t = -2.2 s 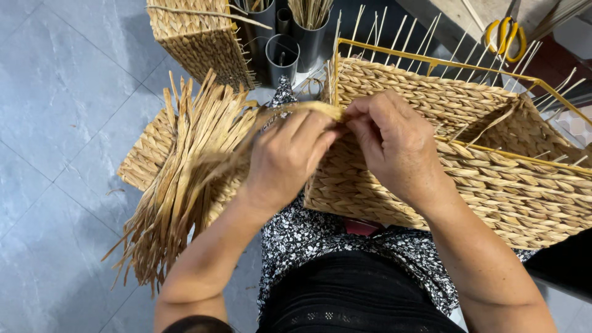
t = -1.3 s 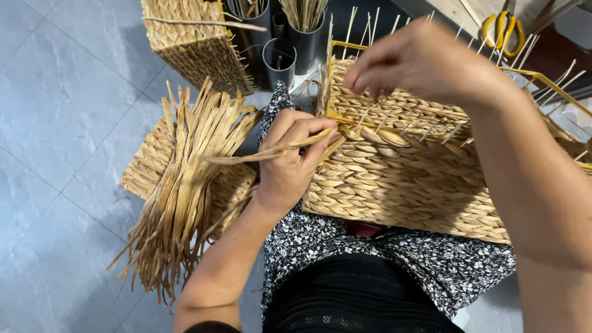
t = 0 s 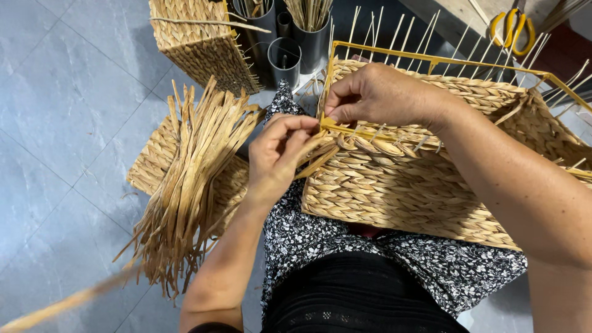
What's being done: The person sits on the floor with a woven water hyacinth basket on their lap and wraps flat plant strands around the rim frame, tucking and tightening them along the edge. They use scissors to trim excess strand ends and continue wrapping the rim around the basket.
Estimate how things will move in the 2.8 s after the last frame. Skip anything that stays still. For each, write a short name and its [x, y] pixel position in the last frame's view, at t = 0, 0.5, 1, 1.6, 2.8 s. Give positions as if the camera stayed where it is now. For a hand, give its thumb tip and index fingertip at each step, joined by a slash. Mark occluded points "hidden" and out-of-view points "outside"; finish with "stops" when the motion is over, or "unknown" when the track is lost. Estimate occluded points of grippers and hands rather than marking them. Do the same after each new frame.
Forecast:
woven basket with yellow rim frame: [449, 153] [449, 149] [449, 152] [454, 152] [460, 162]
flat water hyacinth strand: [301, 153] [322, 211] [357, 177] [360, 174] [194, 111]
left hand: [309, 130]/[315, 121] [317, 123]/[319, 110] [293, 115]/[290, 117] [302, 116]/[294, 112] [61, 102]/[31, 77]
right hand: [331, 121]/[330, 117] [328, 120]/[332, 123] [334, 117]/[334, 120] [337, 105]/[332, 108] [349, 99]/[337, 95]

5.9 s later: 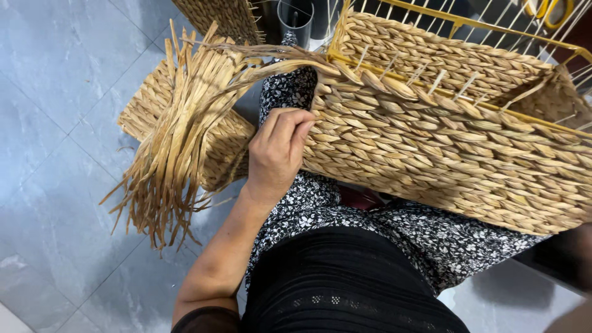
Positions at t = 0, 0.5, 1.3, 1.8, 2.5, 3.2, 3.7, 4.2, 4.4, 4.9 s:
woven basket with yellow rim frame: [449, 116] [442, 118] [445, 121] [448, 123] [447, 124] [447, 121] [453, 124] [458, 123] [460, 126] [462, 129]
gray metal scissors: hidden [384, 149] [403, 172] [405, 166] [412, 159] [382, 126] [368, 175] [433, 174] [427, 169] [422, 164]
left hand: [310, 122]/[307, 116] [314, 125]/[308, 120] [310, 132]/[309, 123] [348, 141]/[343, 136] [305, 126]/[303, 108] [318, 98]/[311, 96] [276, 80]/[273, 76] [357, 124]/[366, 116] [362, 124]/[365, 116] [359, 118]/[354, 121]

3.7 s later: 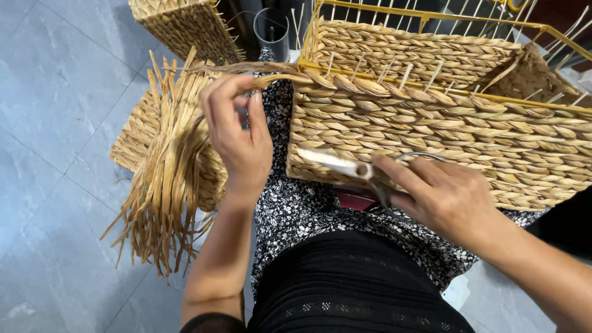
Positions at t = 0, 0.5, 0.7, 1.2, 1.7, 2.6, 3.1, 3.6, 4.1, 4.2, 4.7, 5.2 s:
woven basket with yellow rim frame: [439, 109] [444, 107] [446, 110] [448, 112] [449, 113] [451, 117] [448, 116] [448, 116] [450, 115] [450, 114] [444, 120] [445, 143]
gray metal scissors: [364, 170] [429, 161] [422, 157] [416, 152] [409, 152] [409, 155] [401, 153] [438, 175] [534, 210] [574, 223] [567, 212] [549, 244]
left hand: [262, 90]/[258, 86] [346, 122]/[353, 112] [351, 120]/[352, 112] [347, 115]/[343, 119] [347, 111]/[342, 119] [350, 122]/[348, 119] [349, 127]/[348, 121] [334, 150]/[346, 134] [337, 120]/[319, 86] [347, 116]/[325, 63] [370, 100]/[377, 65] [374, 106]/[387, 60]
right hand: [390, 191]/[385, 154] [445, 191]/[446, 150] [441, 187]/[440, 146] [435, 185]/[434, 142] [424, 189]/[426, 144] [427, 186]/[427, 145] [419, 188]/[419, 146] [443, 197]/[453, 164] [530, 196]/[551, 186] [571, 202]/[580, 203] [551, 203]/[568, 200] [538, 239]/[550, 235]

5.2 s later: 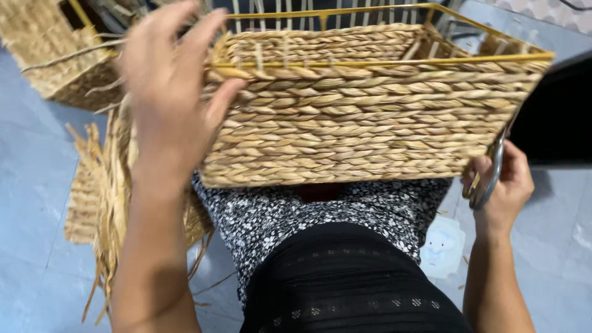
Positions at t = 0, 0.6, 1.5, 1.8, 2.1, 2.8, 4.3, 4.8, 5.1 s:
woven basket with yellow rim frame: [361, 97] [358, 98] [351, 96] [350, 91] [337, 92] [330, 86] [320, 84] [314, 85] [308, 85]
gray metal scissors: [495, 157] [402, 149] [356, 117] [368, 127] [412, 73] [354, 65] [316, 64] [332, 43] [280, 55]
left hand: [248, 85]/[225, 35] [296, 100]/[294, 96] [291, 98]/[284, 99] [290, 117]/[289, 106] [281, 124]/[281, 92] [277, 114]/[276, 86] [260, 111]/[252, 81] [230, 108]/[212, 81] [215, 105]/[197, 73]
right hand: [483, 156]/[494, 148] [411, 169]/[421, 137] [385, 143]/[370, 104] [392, 154]/[382, 111] [427, 132]/[428, 69] [380, 113]/[369, 54] [334, 115]/[332, 54] [352, 105]/[353, 33] [310, 114]/[304, 42]

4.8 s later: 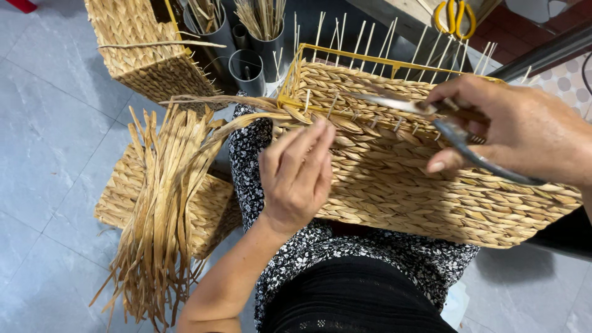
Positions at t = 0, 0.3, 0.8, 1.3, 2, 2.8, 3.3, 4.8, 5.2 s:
woven basket with yellow rim frame: [414, 148] [412, 148] [409, 147] [409, 148] [430, 151] [428, 153] [434, 162] [427, 162] [429, 168]
gray metal scissors: [427, 109] [384, 112] [381, 109] [485, 43] [356, 197] [340, 168] [313, 197] [367, 167] [385, 199]
left hand: [331, 149]/[333, 127] [320, 144]/[323, 118] [319, 142]/[324, 118] [306, 145]/[307, 121] [298, 122]/[301, 105] [308, 124]/[300, 114] [307, 128]/[307, 118] [306, 133]/[306, 119] [299, 141]/[305, 128]
right hand: [436, 170]/[446, 104] [404, 172]/[405, 104] [400, 159]/[398, 101] [452, 89]/[457, 39] [372, 192]/[370, 172] [365, 188]/[357, 148] [347, 208]/[327, 174] [380, 195]/[390, 157] [396, 217]/[415, 184]

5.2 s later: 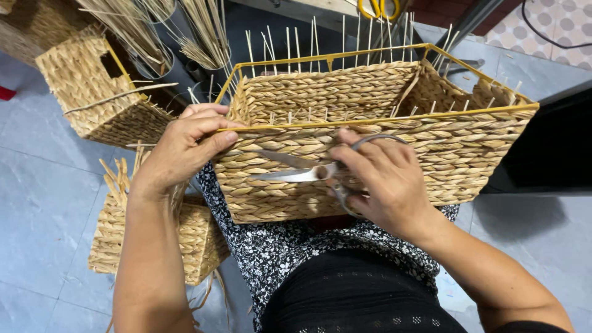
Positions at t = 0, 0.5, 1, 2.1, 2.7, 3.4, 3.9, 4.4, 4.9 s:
woven basket with yellow rim frame: [361, 134] [362, 133] [334, 134] [329, 96] [305, 91] [306, 120] [319, 123] [331, 127] [348, 184]
gray metal scissors: [323, 172] [333, 177] [337, 209] outside outside stops
flat water hyacinth strand: [187, 131] [187, 131] [187, 131] [187, 131] [187, 131] [151, 129] [188, 137] hidden hidden
left hand: [235, 139]/[241, 126] [231, 139]/[231, 121] [335, 222]/[320, 192] [294, 188]/[291, 178] [236, 157]/[224, 146] [212, 133]/[203, 124] [215, 123]/[213, 122] [187, 86]/[197, 79] [190, 115]/[225, 116]
right hand: [342, 187]/[339, 150] [352, 190]/[352, 153] [346, 229]/[341, 193] outside [274, 69]/[261, 56] [236, 112]/[224, 103] [217, 127]/[218, 108] [296, 66]/[295, 61] [518, 146]/[514, 125]

